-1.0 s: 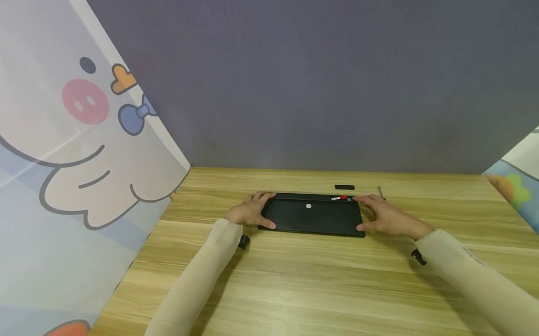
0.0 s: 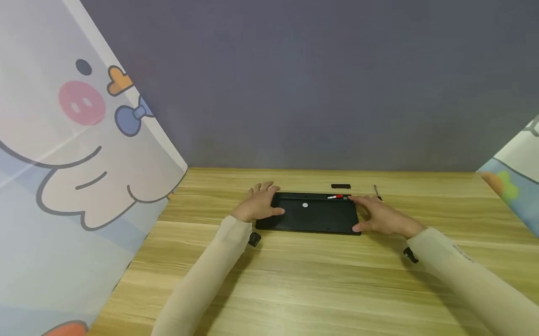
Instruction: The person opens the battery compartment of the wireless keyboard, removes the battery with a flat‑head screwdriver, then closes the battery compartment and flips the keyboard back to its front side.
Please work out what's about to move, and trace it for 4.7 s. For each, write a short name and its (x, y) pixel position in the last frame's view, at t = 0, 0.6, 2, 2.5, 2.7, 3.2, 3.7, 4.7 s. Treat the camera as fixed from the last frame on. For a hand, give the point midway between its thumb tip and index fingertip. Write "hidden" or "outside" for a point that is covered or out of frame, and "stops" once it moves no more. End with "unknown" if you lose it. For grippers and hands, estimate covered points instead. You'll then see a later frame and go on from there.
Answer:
small red and silver battery: (336, 197) (336, 197) (336, 196) (334, 195) (334, 188) (301, 170) (275, 172) hidden
left hand: (284, 202) (337, 207) (341, 202) (339, 197) (337, 191) (307, 172) (278, 172) (263, 184)

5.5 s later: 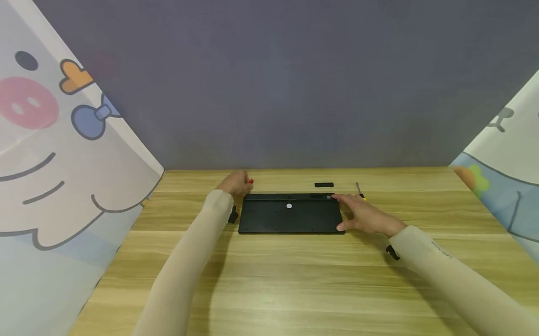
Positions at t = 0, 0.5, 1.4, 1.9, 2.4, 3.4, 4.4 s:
left hand: (247, 189) (246, 187) (245, 185) (245, 206) (246, 214) (247, 213) unknown
right hand: (337, 214) (336, 214) (337, 214) (337, 215) (337, 215) (332, 189) (330, 181)

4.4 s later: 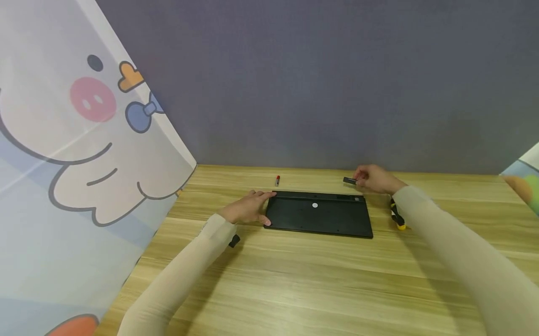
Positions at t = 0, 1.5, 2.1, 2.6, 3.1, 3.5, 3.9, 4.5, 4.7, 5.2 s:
black battery cover: (352, 181) (345, 198) (345, 198) (345, 197) (345, 197) (345, 198) (343, 199) hidden hidden hidden
right hand: (360, 184) (353, 198) (353, 197) (353, 198) (353, 199) (354, 201) (351, 205) (310, 204) (295, 210) (286, 217)

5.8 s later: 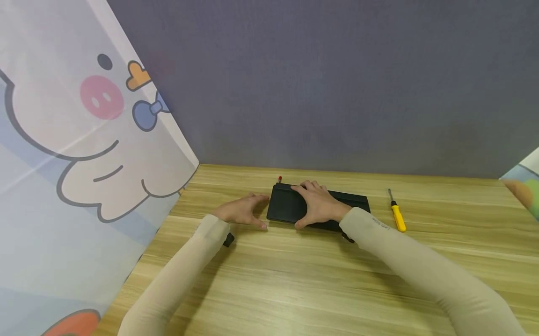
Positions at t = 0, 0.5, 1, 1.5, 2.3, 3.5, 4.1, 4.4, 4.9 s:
black wireless keyboard: (320, 209) (318, 200) (316, 195) (312, 188) (313, 177) (344, 181) (344, 186) stops
left hand: (267, 215) (267, 214) (280, 211) (302, 206) (310, 204) (326, 207) (320, 212) (315, 212) (314, 213)
right hand: (292, 208) (295, 195) (297, 188) (300, 177) (314, 167) (359, 172) (359, 179) (356, 178) (366, 169)

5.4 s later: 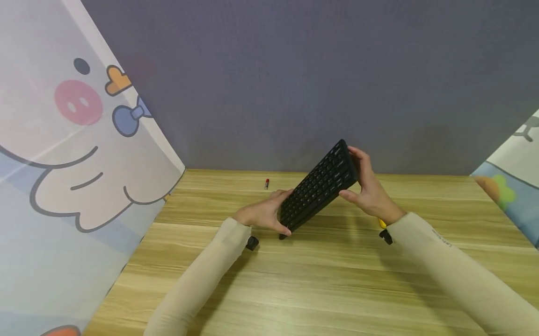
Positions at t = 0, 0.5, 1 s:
left hand: (293, 213) (280, 215) unknown
right hand: (345, 167) (345, 180) unknown

